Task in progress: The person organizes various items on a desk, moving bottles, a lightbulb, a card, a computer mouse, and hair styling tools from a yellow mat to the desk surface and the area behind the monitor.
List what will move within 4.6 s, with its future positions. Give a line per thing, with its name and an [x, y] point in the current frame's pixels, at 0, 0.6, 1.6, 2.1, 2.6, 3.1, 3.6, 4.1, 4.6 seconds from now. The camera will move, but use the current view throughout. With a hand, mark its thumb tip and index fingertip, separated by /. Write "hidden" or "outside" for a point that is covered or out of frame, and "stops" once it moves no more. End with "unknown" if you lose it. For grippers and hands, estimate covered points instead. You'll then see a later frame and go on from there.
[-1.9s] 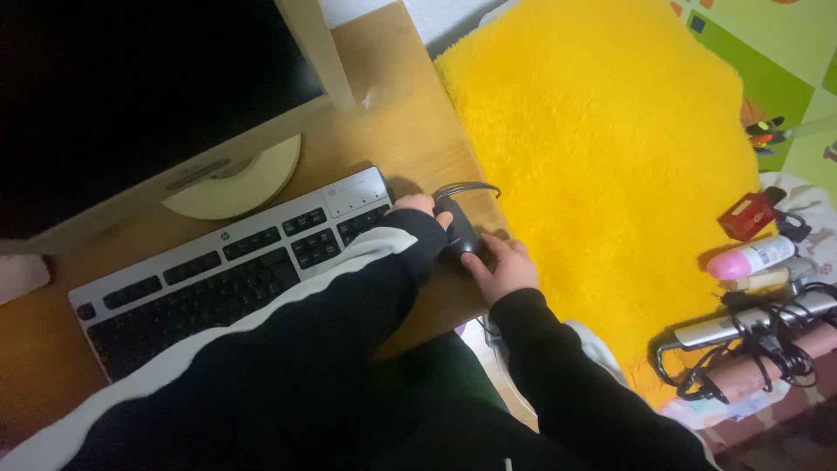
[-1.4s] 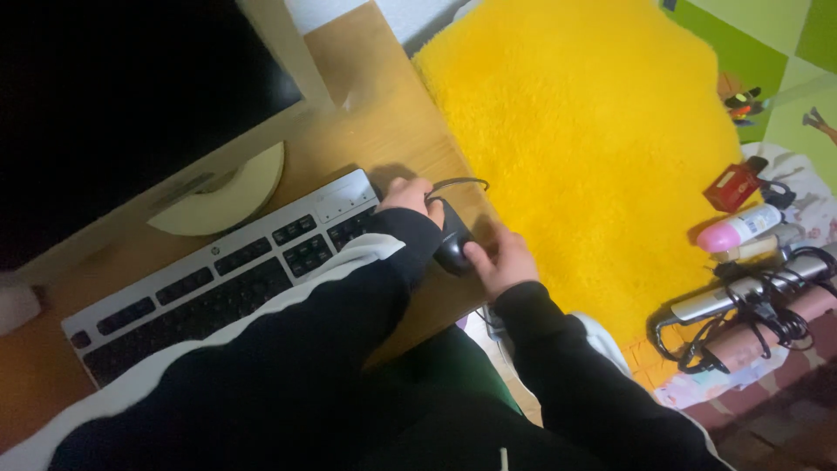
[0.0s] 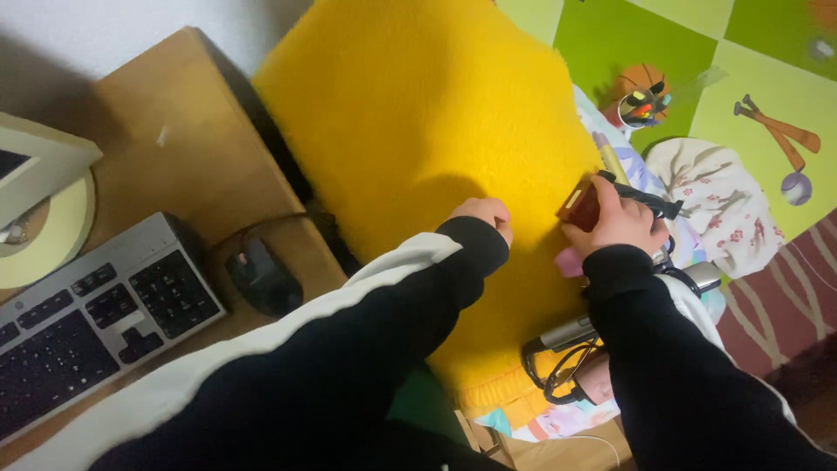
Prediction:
red perfume bottle: [583, 204] [499, 198] [15, 349] outside outside outside outside outside outside
left hand: [502, 225]/[506, 222] [515, 215]/[505, 190] [130, 306]/[132, 277] outside outside outside outside outside outside
right hand: [564, 229]/[595, 180] [498, 230]/[513, 167] [127, 311]/[130, 282] outside outside outside outside outside outside

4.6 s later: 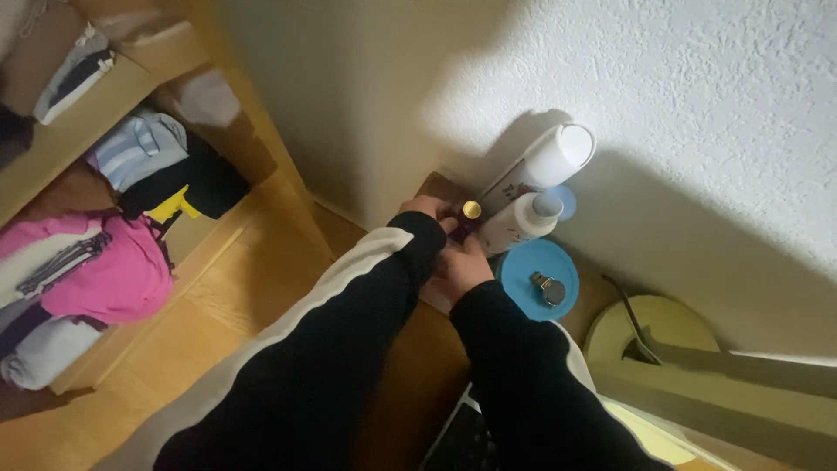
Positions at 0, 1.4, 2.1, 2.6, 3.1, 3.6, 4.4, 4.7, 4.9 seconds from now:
left hand: [453, 222]/[450, 214] outside outside outside outside outside outside outside outside
right hand: [436, 236]/[435, 244] outside outside outside outside outside outside outside outside

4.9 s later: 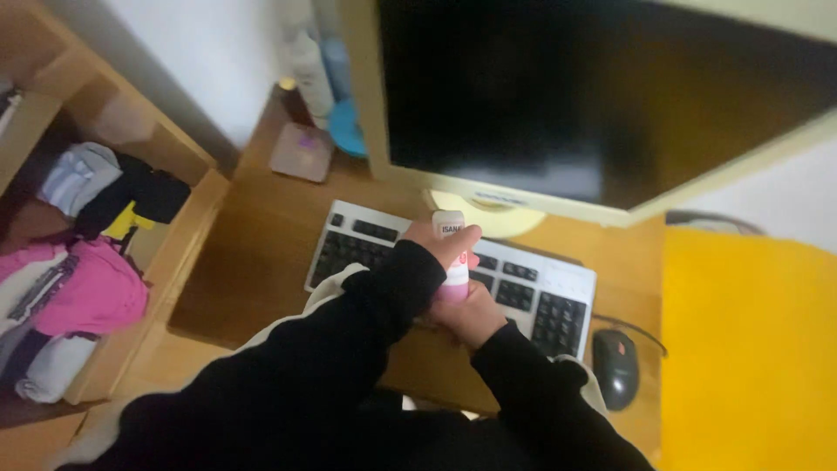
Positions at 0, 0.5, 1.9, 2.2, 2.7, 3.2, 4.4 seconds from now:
white and pink deodorant bottle: [451, 255] [337, 198] [250, 90] [271, 102] [266, 92] stops
left hand: [487, 236]/[473, 247] [348, 197]/[346, 185] [290, 117]/[291, 102] [293, 115]/[294, 100] [284, 160]/[288, 149] [353, 209]/[354, 210] [650, 390]/[649, 387]
right hand: [428, 311]/[432, 304] [328, 254]/[344, 234] [235, 128]/[268, 108] [262, 137]/[286, 125] [298, 157]/[310, 152] [373, 223]/[380, 217] outside

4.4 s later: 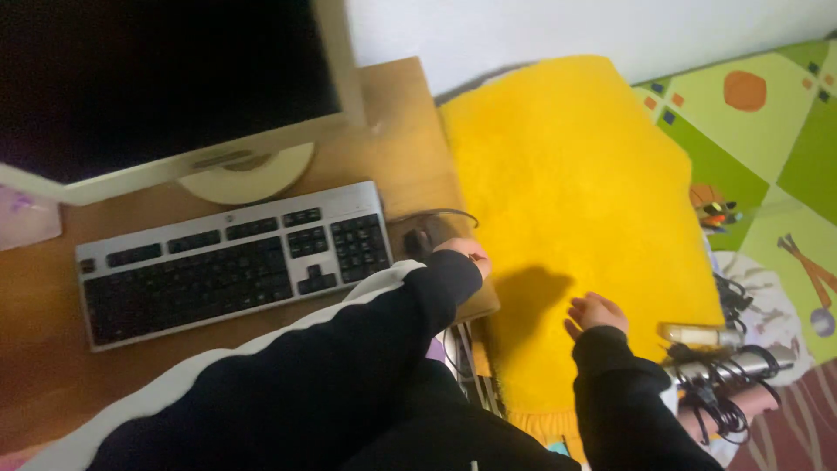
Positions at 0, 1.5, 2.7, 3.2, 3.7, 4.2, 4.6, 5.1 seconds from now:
beige foundation bottle with silver cap: [701, 336] [653, 311] [464, 227] [183, 234] outside outside [10, 141] [31, 135]
left hand: [485, 263]/[487, 260] [616, 318]/[620, 303] [462, 257]/[456, 249] [225, 261]/[219, 242] [80, 260]/[75, 231] [7, 209]/outside [52, 149]/[43, 136] [61, 144]/[53, 131]
right hand: [578, 298]/[587, 294] [648, 306]/[662, 319] [476, 217]/[469, 199] [201, 232]/[223, 213] [44, 258]/[33, 221] [36, 244]/[51, 200] [29, 224]/[40, 179] [43, 215]/[50, 173]

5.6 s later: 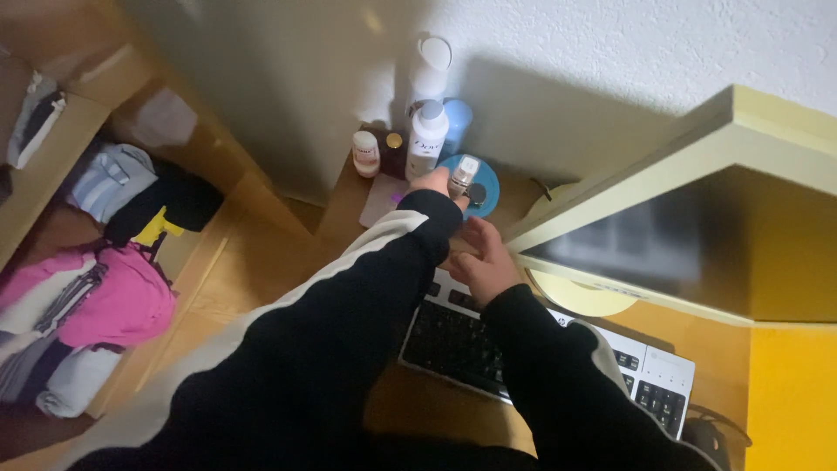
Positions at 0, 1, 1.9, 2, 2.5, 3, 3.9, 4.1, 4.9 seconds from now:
beige foundation bottle with silver cap: [460, 178] [447, 164] hidden hidden hidden hidden hidden hidden hidden
pink hair curler with black cord: outside outside outside outside outside outside outside outside [829, 304]
left hand: [461, 200]/[450, 188] [547, 368]/[551, 361] outside outside outside outside outside outside/[817, 455] [775, 287]/[720, 276]
right hand: [457, 257]/[468, 217] [581, 383]/[578, 373] outside outside outside outside outside outside [811, 342]/[808, 328]

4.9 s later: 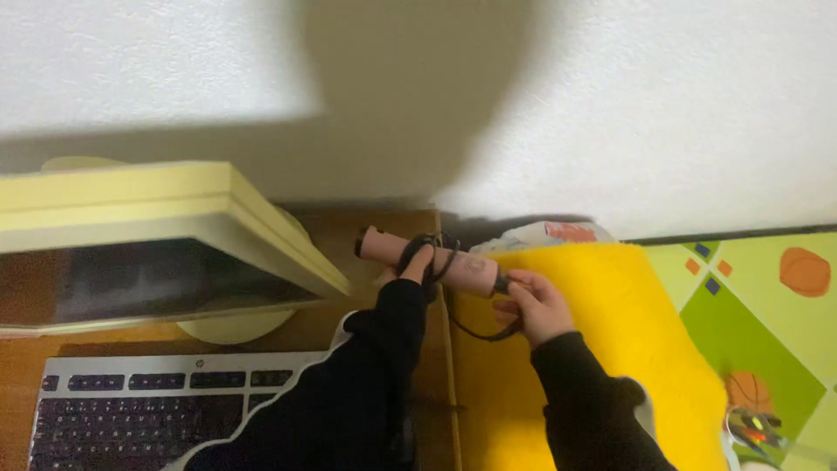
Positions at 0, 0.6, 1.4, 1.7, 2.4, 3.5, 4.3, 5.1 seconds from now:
pink hair curler with black cord: [429, 260] [387, 219] [366, 212] stops
silver hair straightener with black cord: outside outside outside outside outside outside outside [507, 325]
left hand: [420, 252]/[407, 252] [394, 226]/[364, 231] [382, 248]/[344, 234] [422, 272]/[386, 243] [548, 432]/[556, 409] outside outside [513, 309]/[502, 307]
right hand: [505, 286]/[507, 271] [449, 233]/[449, 220] [444, 204]/[450, 195] [483, 250]/[484, 243] outside outside outside [501, 359]/[514, 316]

